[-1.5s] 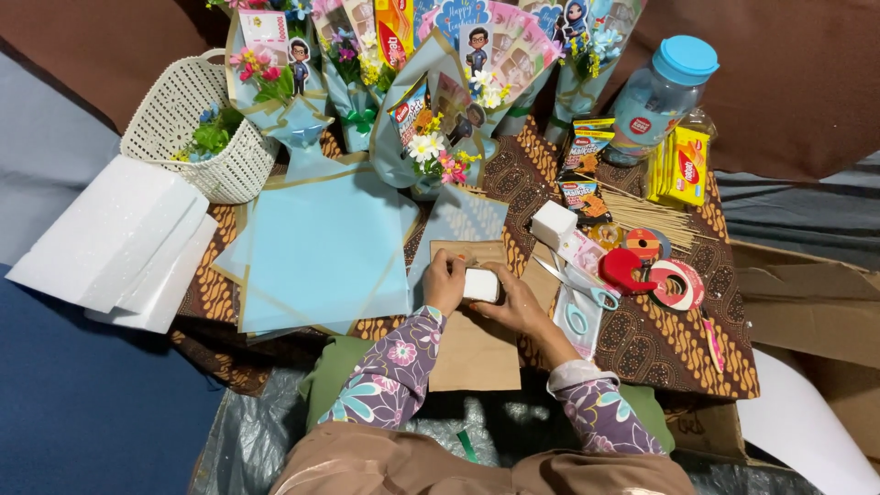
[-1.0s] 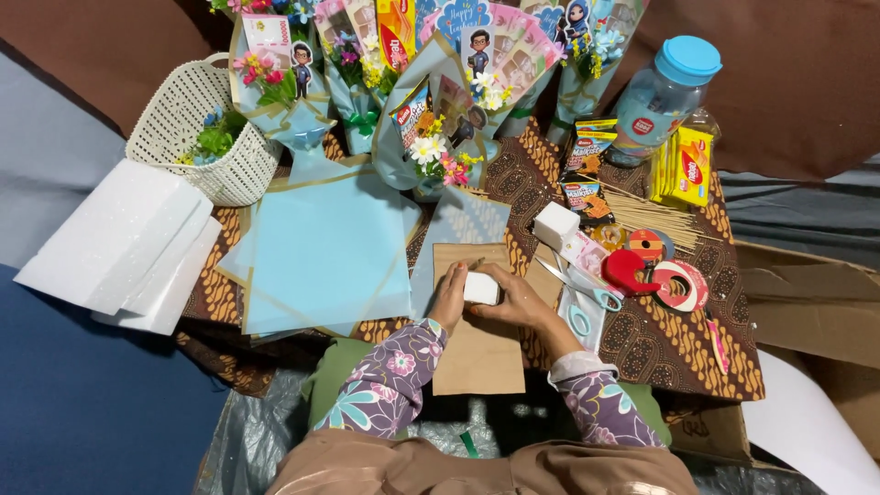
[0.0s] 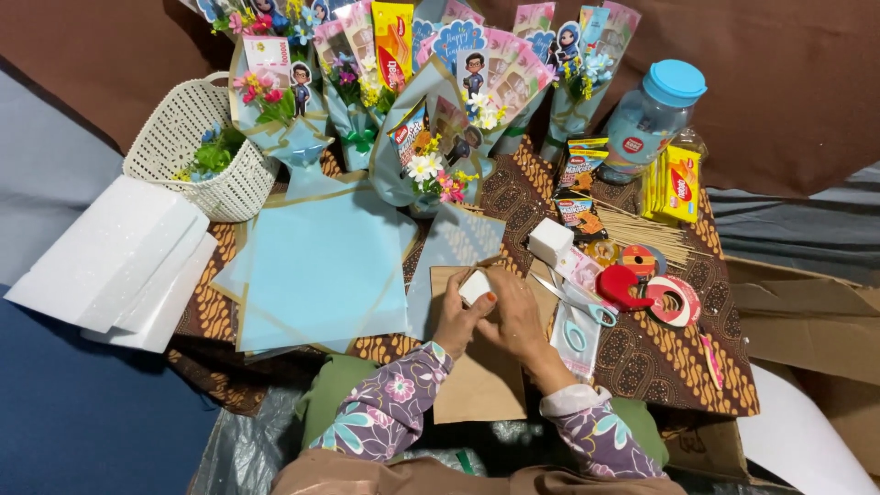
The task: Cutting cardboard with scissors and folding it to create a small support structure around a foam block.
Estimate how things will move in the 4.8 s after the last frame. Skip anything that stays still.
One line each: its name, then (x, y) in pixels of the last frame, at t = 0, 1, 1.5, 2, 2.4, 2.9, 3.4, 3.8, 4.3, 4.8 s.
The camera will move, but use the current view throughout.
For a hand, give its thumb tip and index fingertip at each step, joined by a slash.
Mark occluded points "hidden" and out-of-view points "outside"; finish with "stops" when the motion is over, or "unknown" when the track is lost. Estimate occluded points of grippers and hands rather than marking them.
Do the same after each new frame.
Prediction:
white foam block wrapped in cardboard: (476, 290) (486, 290) (490, 290) (494, 293) (492, 292) (492, 292) (488, 289) (485, 290) (500, 293) (501, 283)
left hand: (493, 294)/(473, 271) (482, 284)/(480, 274) (488, 293)/(487, 271) (486, 285)/(494, 274) (481, 284)/(492, 273) (486, 292)/(491, 275) (481, 285)/(485, 269) (473, 286)/(484, 273) (493, 308)/(501, 275) (496, 292)/(494, 263)
right hand: (471, 311)/(484, 272) (500, 291)/(497, 283) (497, 293)/(499, 286) (505, 288)/(503, 287) (497, 298)/(500, 276) (493, 291)/(498, 278) (492, 298)/(490, 280) (480, 317)/(487, 282) (498, 310)/(504, 280) (498, 300)/(520, 255)

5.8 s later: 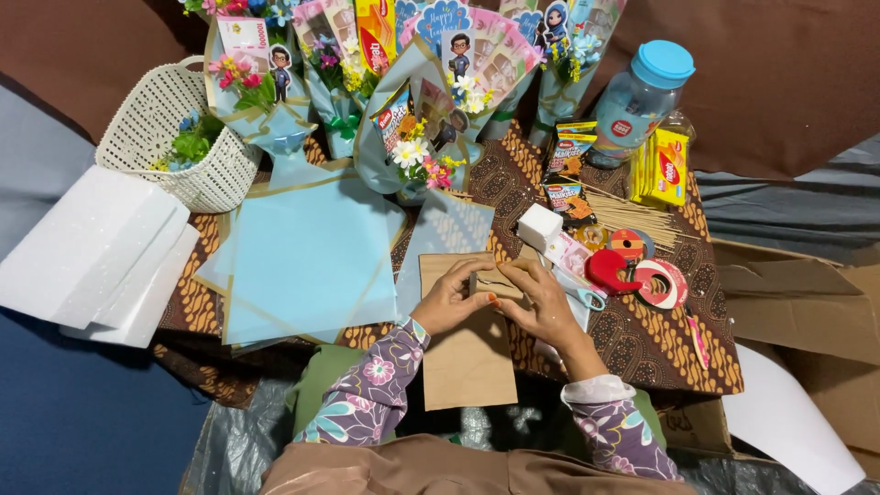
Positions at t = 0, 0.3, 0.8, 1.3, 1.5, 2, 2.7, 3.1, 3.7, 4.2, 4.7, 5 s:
white foam block wrapped in cardboard: (492, 283) (489, 281) (482, 280) (450, 260) (438, 253) (473, 280) (472, 284) (475, 285) (482, 291) (475, 278) stops
left hand: (496, 299)/(497, 265) (493, 284)/(493, 263) (498, 301)/(487, 256) (461, 253)/(447, 243) (437, 231)/(435, 237) (486, 303)/(471, 266) (479, 306)/(471, 271) (480, 307)/(471, 271) (480, 317)/(477, 276) (484, 305)/(476, 270) (487, 307)/(479, 268) (473, 283)/(469, 249)
right hand: (495, 300)/(497, 266) (493, 293)/(494, 268) (511, 278)/(494, 271) (477, 290)/(480, 276) (460, 327)/(465, 297) (527, 287)/(525, 263) (469, 310)/(478, 272) (472, 306)/(481, 253) (476, 311)/(483, 275) (480, 308)/(494, 256) (483, 308)/(494, 266) (478, 301)/(498, 260)

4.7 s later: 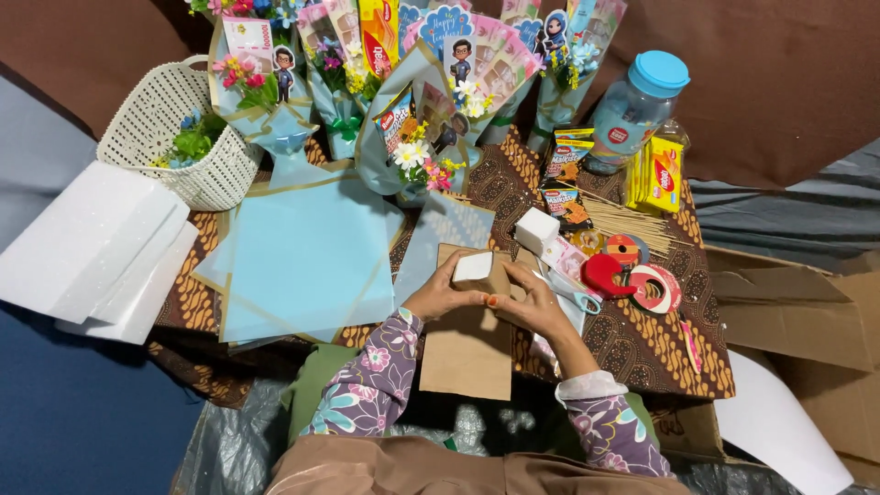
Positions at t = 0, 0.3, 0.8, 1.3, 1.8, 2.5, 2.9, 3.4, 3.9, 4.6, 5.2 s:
white foam block wrapped in cardboard: (478, 272) (483, 271) (489, 273) (494, 281) (493, 278) (494, 281) (499, 286) (495, 282) (498, 285) stops
left hand: (491, 304)/(484, 265) (478, 280)/(473, 247) (486, 285)/(473, 257) (494, 289)/(484, 262) (489, 288)/(483, 264) (485, 288)/(471, 259) (493, 293)/(478, 259) (484, 291)/(475, 258) (489, 284)/(486, 265) (487, 283)/(482, 269) (493, 292)/(486, 274)
right hand: (487, 305)/(498, 264) (482, 298)/(502, 258) (490, 293)/(490, 271) (499, 283)/(509, 257) (494, 288)/(501, 268) (489, 282)/(495, 263) (516, 255)/(513, 271) (496, 291)/(500, 267) (501, 292)/(502, 271) stops

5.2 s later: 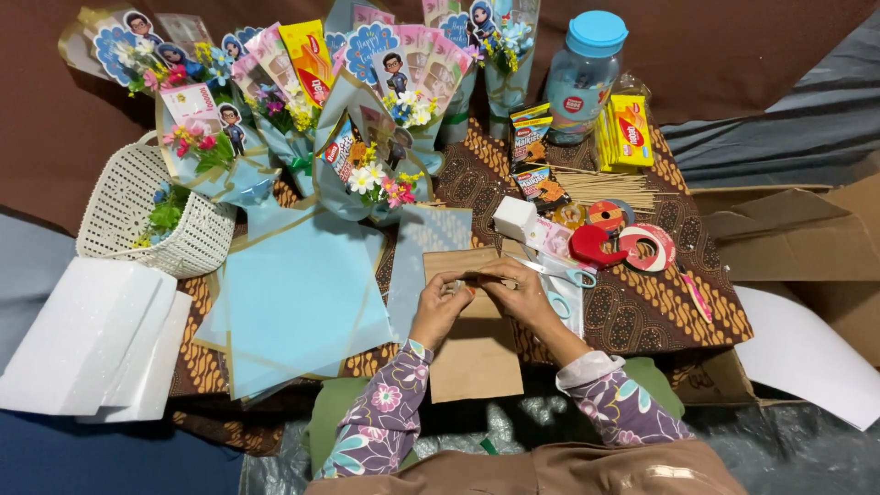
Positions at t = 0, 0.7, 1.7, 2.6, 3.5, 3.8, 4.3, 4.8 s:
white foam block wrapped in cardboard: (481, 286) (474, 284) (474, 291) (463, 292) (473, 297) (475, 296) (473, 298) (465, 296)
left hand: (473, 294)/(464, 276) (463, 288)/(462, 271) (458, 287)/(464, 278) (450, 287)/(453, 277) (465, 299)/(464, 288) (476, 306)/(469, 289) (470, 299)/(466, 288) (459, 297)/(456, 286)
right hand: (480, 286)/(480, 274) (481, 286)/(481, 265) (482, 292)/(474, 269) (470, 314)/(467, 275) (483, 288)/(473, 280) (485, 289)/(480, 279) (477, 294)/(475, 282) (476, 296)/(472, 281)

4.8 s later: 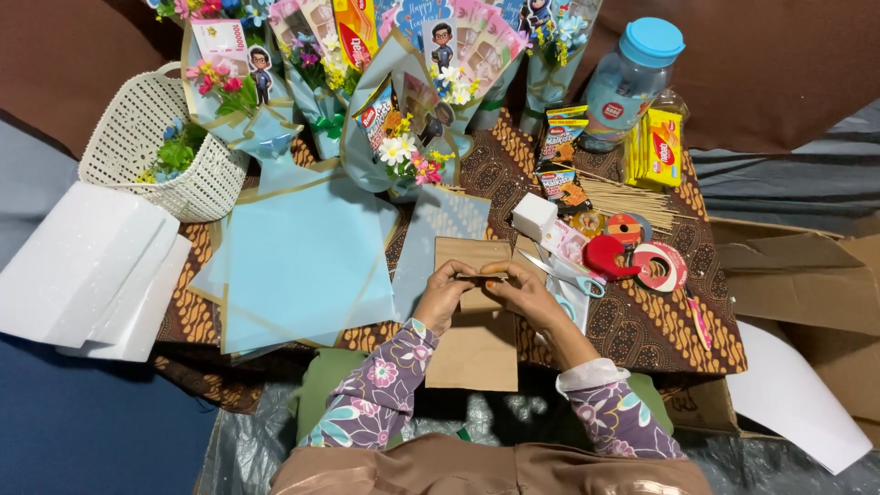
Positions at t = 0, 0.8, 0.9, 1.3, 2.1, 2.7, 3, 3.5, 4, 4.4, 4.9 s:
white foam block wrapped in cardboard: (480, 286) (493, 284) (494, 282) (499, 282) (497, 284) (491, 284) (496, 290) (500, 301) (466, 250) (446, 234) (473, 266)
red tape dispenser: (608, 256) (608, 256) (608, 256) (608, 256) (608, 256) (608, 256) (608, 256) (608, 256) (608, 256) (624, 254) (517, 265)
left hand: (472, 286)/(472, 275) (475, 284)/(483, 269) (481, 302)/(484, 270) (492, 293)/(494, 267) (482, 271)/(484, 270) (494, 315)/(481, 267) (489, 319)/(486, 274) (488, 324)/(496, 284) (466, 278)/(454, 237) (456, 260)/(436, 221) (468, 293)/(464, 248)
right hand: (492, 289)/(490, 273) (491, 304)/(494, 267) (494, 300)/(496, 265) (498, 296)/(500, 267) (490, 308)/(501, 270) (496, 304)/(496, 279) (498, 313)/(498, 285) (498, 323)/(509, 285) (628, 275)/(639, 268) (620, 277)/(628, 265) (522, 288)/(522, 279)

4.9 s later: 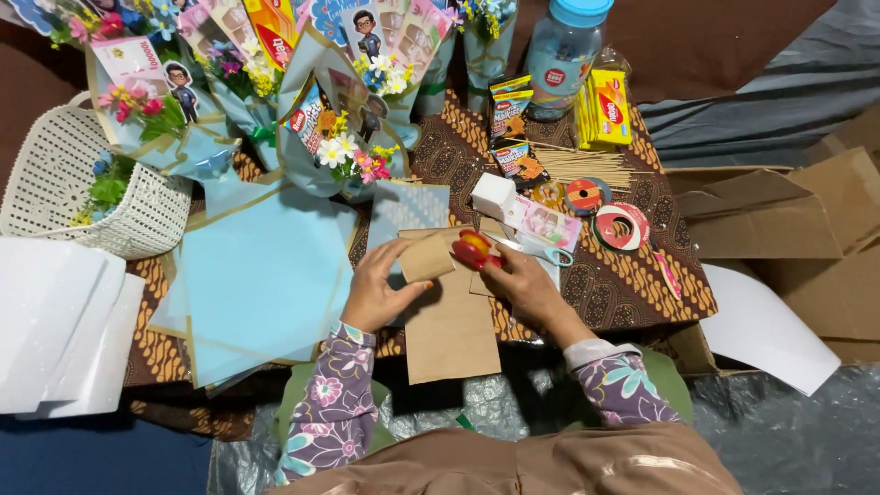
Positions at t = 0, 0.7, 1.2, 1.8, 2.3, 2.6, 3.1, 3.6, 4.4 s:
white foam block wrapped in cardboard: (426, 258) (470, 315) (470, 320) (471, 321) (471, 327) (471, 333) (472, 338) (462, 319) (466, 278)
red tape dispenser: (474, 250) (467, 273) (468, 285) (470, 284) (474, 288) (475, 293) (475, 297) (458, 278) (382, 237)
left hand: (426, 287)/(414, 242) (462, 340)/(468, 297) (461, 343)/(467, 301) (457, 340)/(469, 299) (456, 346)/(470, 303) (455, 352)/(469, 311) (457, 358)/(466, 316) (457, 347)/(457, 300) (456, 300)/(461, 274)
right hand: (483, 272)/(481, 263) (486, 277)/(485, 255) (486, 299)/(481, 274) (483, 281)/(487, 285) (525, 277)/(530, 283) (534, 271)/(539, 276) (526, 291)/(544, 290) (545, 285)/(564, 287) (508, 296)/(492, 295)

